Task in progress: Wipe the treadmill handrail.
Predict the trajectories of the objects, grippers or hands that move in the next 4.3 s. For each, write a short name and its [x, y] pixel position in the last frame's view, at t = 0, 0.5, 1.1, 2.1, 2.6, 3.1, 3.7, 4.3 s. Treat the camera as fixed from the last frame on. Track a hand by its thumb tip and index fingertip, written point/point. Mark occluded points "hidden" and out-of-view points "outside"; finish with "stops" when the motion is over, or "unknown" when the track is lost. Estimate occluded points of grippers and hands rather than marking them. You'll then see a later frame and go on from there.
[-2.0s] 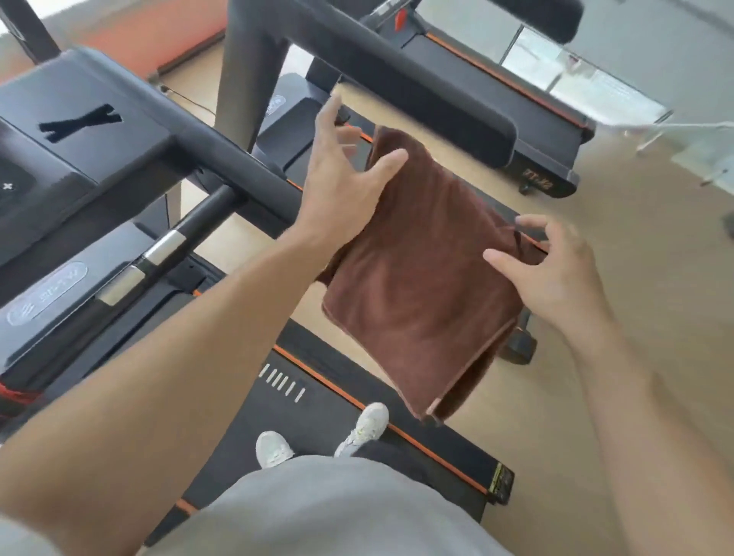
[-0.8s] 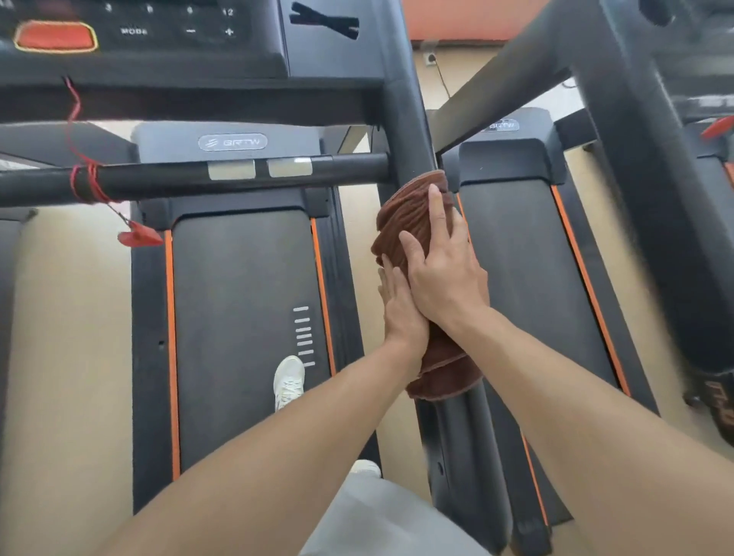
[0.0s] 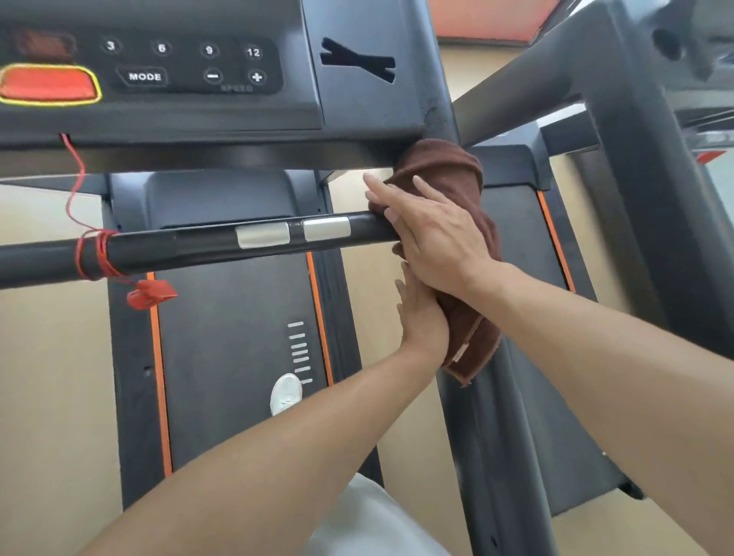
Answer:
brown towel: [450, 246] [455, 296] [504, 461] [501, 480] [468, 332] [463, 309] [513, 506] [516, 537]
left hand: [409, 262]/[425, 272] [476, 342]/[444, 309] [503, 498]/[468, 451] [444, 412]/[435, 383] [414, 261]/[408, 241] [422, 272]/[413, 261] [482, 465]/[449, 422] [510, 548]/[465, 482]
right hand: [395, 209]/[370, 173] [422, 296]/[433, 232] [510, 455]/[531, 394] [475, 438]/[483, 387] [456, 257]/[476, 207] [458, 259]/[470, 212] [534, 469]/[528, 419] [539, 537]/[530, 486]

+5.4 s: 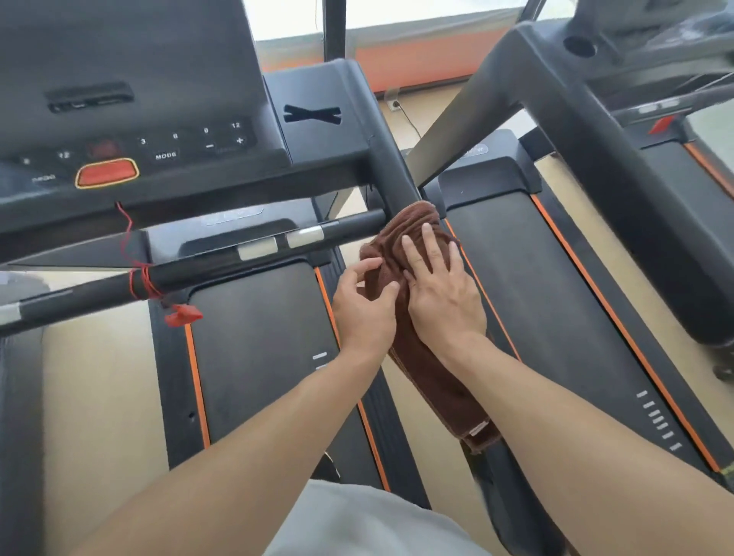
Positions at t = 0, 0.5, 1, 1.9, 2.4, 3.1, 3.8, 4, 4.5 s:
brown towel: [422, 321] [377, 206] [354, 130] [345, 128] [335, 118] [394, 197] [340, 110] [337, 109] [345, 116]
left hand: [394, 281]/[381, 262] [332, 168]/[329, 142] [312, 25]/[303, 29] outside/[299, 25] outside/[308, 2] [351, 136]/[336, 99] [278, 96]/[275, 69] [255, 81]/[253, 64] [308, 99]/[311, 88]
right hand: [409, 274]/[410, 238] [362, 154]/[360, 131] [330, 69]/[332, 53] [301, 148]/[292, 130] [285, 79]/[288, 61] [405, 152]/[404, 163] [306, 74]/[299, 60] [285, 90]/[269, 70] [334, 136]/[325, 114]

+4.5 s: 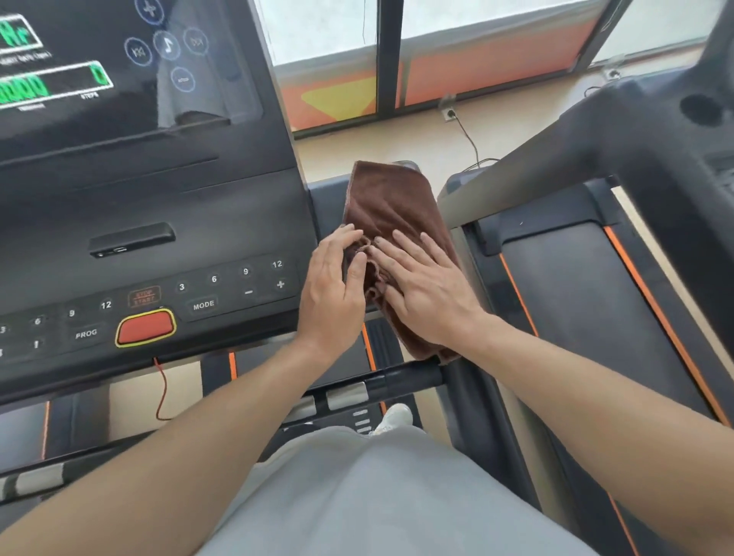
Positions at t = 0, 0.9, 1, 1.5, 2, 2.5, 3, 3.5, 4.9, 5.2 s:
brown towel: [399, 252] [422, 372] [419, 384] outside outside outside outside outside outside outside
left hand: [357, 255]/[361, 235] [336, 415]/[349, 428] [333, 448]/[344, 461] outside/[383, 539] outside outside outside outside outside outside
right hand: [385, 280]/[376, 244] [393, 385]/[400, 395] [397, 391]/[400, 401] outside outside outside outside outside outside outside

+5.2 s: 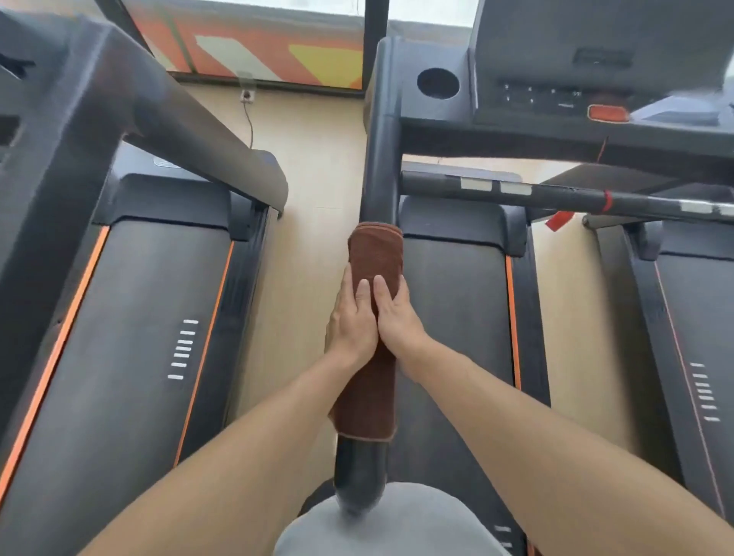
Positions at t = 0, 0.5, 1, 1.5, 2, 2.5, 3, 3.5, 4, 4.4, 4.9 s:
brown towel: [370, 332] [379, 215] [381, 225] [369, 366] [369, 441] [370, 365] [378, 232] [381, 249] [369, 400] [368, 445] [372, 417]
left hand: [359, 280]/[347, 259] [384, 158]/[371, 135] [376, 184]/[362, 164] [358, 341]/[349, 314] [343, 430]/[341, 397] [371, 314]/[348, 288] [382, 181]/[363, 160] [378, 213]/[361, 191] [364, 378]/[346, 340] [352, 446]/[337, 407] [368, 381]/[350, 343]
right hand: [377, 273]/[396, 271] [396, 165]/[387, 200] [393, 184]/[398, 198] [374, 332]/[399, 307] [364, 426]/[388, 389] [389, 312]/[386, 303] [396, 184]/[392, 200] [391, 208]/[399, 206] [382, 363]/[394, 334] [378, 425]/[388, 387] [383, 367]/[380, 346]

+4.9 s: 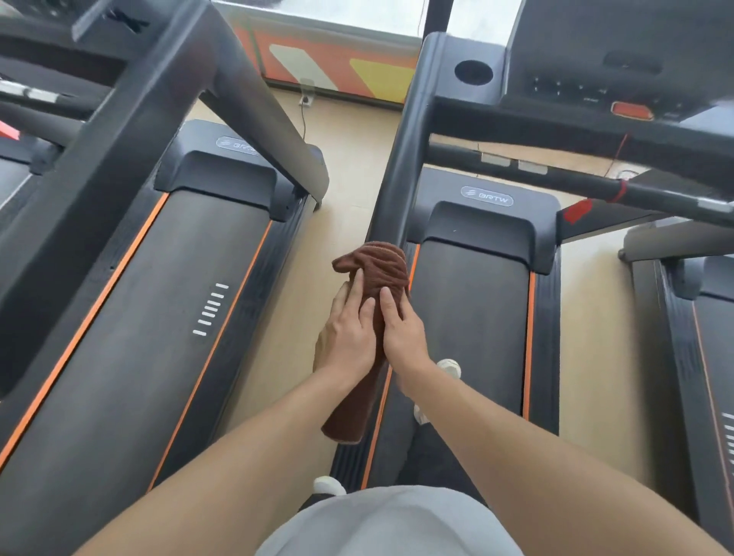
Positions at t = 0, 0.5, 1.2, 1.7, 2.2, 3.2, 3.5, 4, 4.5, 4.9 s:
brown towel: [367, 332] [425, 191] [453, 100] [461, 72] [459, 71] [469, 78] [472, 77] [471, 80] [481, 67] [476, 82]
left hand: [369, 296]/[358, 265] [415, 166]/[400, 141] [442, 63]/[424, 49] [450, 26]/[438, 42] [461, 40]/[440, 30] [446, 75]/[419, 53] [447, 76]/[423, 52] [446, 76]/[422, 52] [448, 77]/[423, 54] [447, 80]/[422, 58]
right hand: [384, 287]/[384, 278] [446, 158]/[446, 168] [468, 39]/[470, 38] [478, 24]/outside [489, 10]/outside [469, 79]/[458, 75] [486, 70]/[482, 84] [479, 86]/[455, 79] [473, 78]/[479, 86] [479, 90]/[453, 81]

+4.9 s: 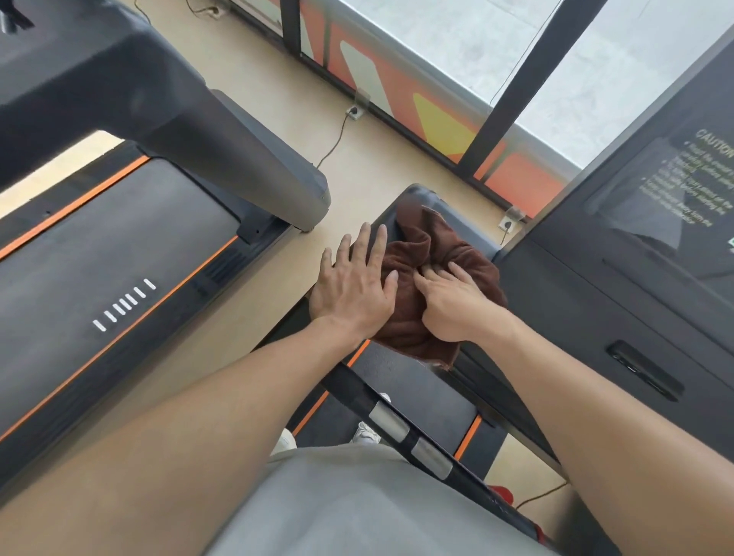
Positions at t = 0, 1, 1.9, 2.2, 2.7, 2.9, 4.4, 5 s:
brown towel: [434, 287] [435, 286] [428, 304] [413, 292] [399, 249] [350, 294] [376, 438] [381, 431]
left hand: [392, 272]/[376, 226] [393, 272]/[378, 228] [373, 302]/[351, 252] [359, 260]/[324, 220] [227, 276]/[197, 253] [234, 284]/[231, 274] [314, 434]/[300, 415] [359, 409]/[385, 404]
right hand: [428, 305]/[411, 265] [415, 293]/[417, 281] [397, 328]/[394, 297] [384, 265]/[391, 229] [332, 255]/[337, 245] [276, 316]/[286, 311] [373, 446]/[386, 372] [370, 442]/[387, 414]

